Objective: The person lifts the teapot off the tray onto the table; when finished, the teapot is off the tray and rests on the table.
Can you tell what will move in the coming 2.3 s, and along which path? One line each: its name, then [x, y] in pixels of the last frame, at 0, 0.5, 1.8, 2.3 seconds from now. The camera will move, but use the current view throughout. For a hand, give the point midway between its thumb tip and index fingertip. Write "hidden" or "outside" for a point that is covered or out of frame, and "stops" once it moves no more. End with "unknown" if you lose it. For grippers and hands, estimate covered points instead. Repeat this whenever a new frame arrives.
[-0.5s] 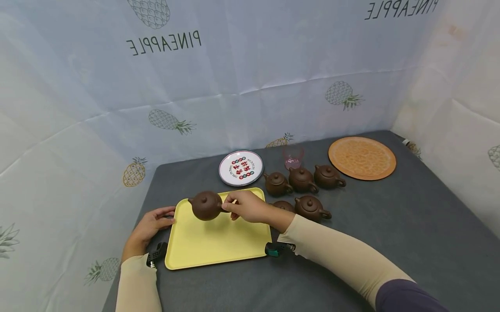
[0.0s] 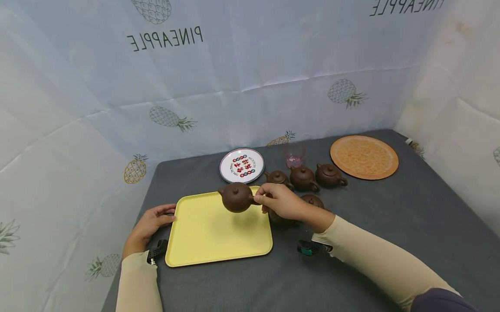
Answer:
brown clay teapot: [237, 197] [275, 186] [342, 198] [342, 203]
right hand: [255, 202] [295, 196] [366, 209] [365, 214]

